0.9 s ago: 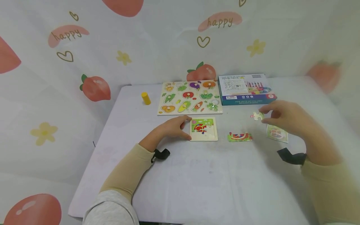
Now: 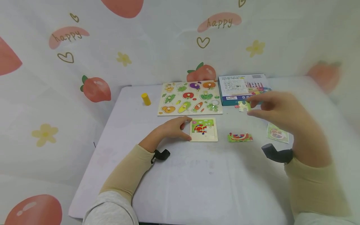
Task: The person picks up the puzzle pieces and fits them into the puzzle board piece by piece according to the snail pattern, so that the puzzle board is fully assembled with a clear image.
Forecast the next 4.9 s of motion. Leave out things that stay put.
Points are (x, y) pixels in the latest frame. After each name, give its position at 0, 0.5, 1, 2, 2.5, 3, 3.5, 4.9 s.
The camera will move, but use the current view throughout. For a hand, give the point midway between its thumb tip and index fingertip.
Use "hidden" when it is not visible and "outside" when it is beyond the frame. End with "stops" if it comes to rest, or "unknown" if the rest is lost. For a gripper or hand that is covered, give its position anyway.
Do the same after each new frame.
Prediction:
pale green and white jigsaw piece (snail face): (244, 107) (219, 114) (211, 119) (211, 127) stops
right hand: (247, 108) (220, 115) (212, 119) (211, 127) (207, 130) (208, 130) (212, 122) (249, 113)

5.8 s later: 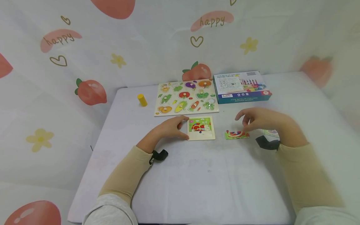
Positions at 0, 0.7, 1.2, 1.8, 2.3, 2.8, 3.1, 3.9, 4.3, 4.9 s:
green corner jigsaw piece (snail tail): (228, 136) (228, 135) (228, 134) (233, 128) (237, 119) (237, 111) (239, 105) (216, 109) (201, 117) (196, 125)
right hand: (239, 127) (230, 136) (228, 136) (234, 129) (237, 121) (238, 112) (239, 107) (216, 109) (199, 118) (191, 125)

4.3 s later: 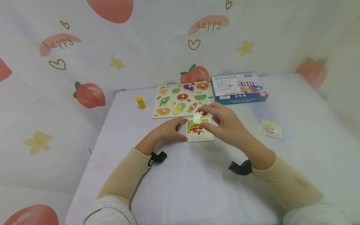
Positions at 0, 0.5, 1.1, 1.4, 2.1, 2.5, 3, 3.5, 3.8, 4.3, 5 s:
green corner jigsaw piece (snail tail): (199, 117) (194, 126) (191, 133) stops
right hand: (197, 119) (189, 126) (190, 135) (190, 135) (191, 138) (190, 136) (190, 137) (190, 136) (192, 129) (196, 124) (214, 115)

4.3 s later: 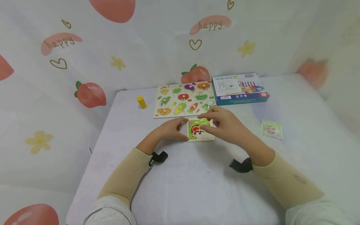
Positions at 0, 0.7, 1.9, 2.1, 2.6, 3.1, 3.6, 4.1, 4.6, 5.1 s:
red and purple striped jigsaw piece (snail shell): (236, 135) (236, 135) (236, 135) (236, 135) (234, 135) (234, 135) (232, 134) (236, 125) (241, 117) (243, 115)
green corner jigsaw piece with red patches: (244, 136) (244, 136) (244, 136) (244, 136) hidden hidden hidden (242, 125) hidden hidden
right hand: (197, 124) (216, 115) (236, 124) (237, 130) (236, 139) (234, 139) (233, 137) (236, 129) (242, 121) (245, 119)

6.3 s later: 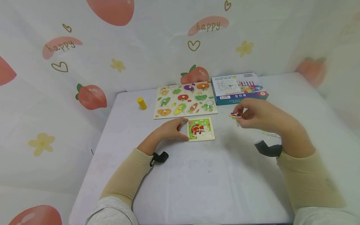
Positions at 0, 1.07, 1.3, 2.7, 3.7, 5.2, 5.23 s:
red and purple striped jigsaw piece (snail shell): (235, 116) (240, 111) (237, 110) (205, 124) (200, 133) stops
right hand: (235, 119) (240, 114) (236, 114) (202, 127) (198, 137) (199, 134) (199, 133)

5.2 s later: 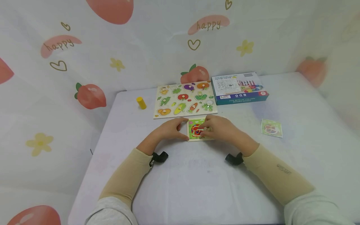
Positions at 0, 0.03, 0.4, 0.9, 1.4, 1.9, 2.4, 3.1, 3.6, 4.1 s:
green corner jigsaw piece with red patches: (224, 121) (224, 121) (224, 121) (224, 121) (224, 121) (224, 121) (224, 117) (224, 112) (223, 107) (217, 111)
right hand: (199, 134) (199, 133) (202, 127) (213, 116) (223, 120) (223, 122) (225, 120) (224, 110) (223, 106) (219, 111)

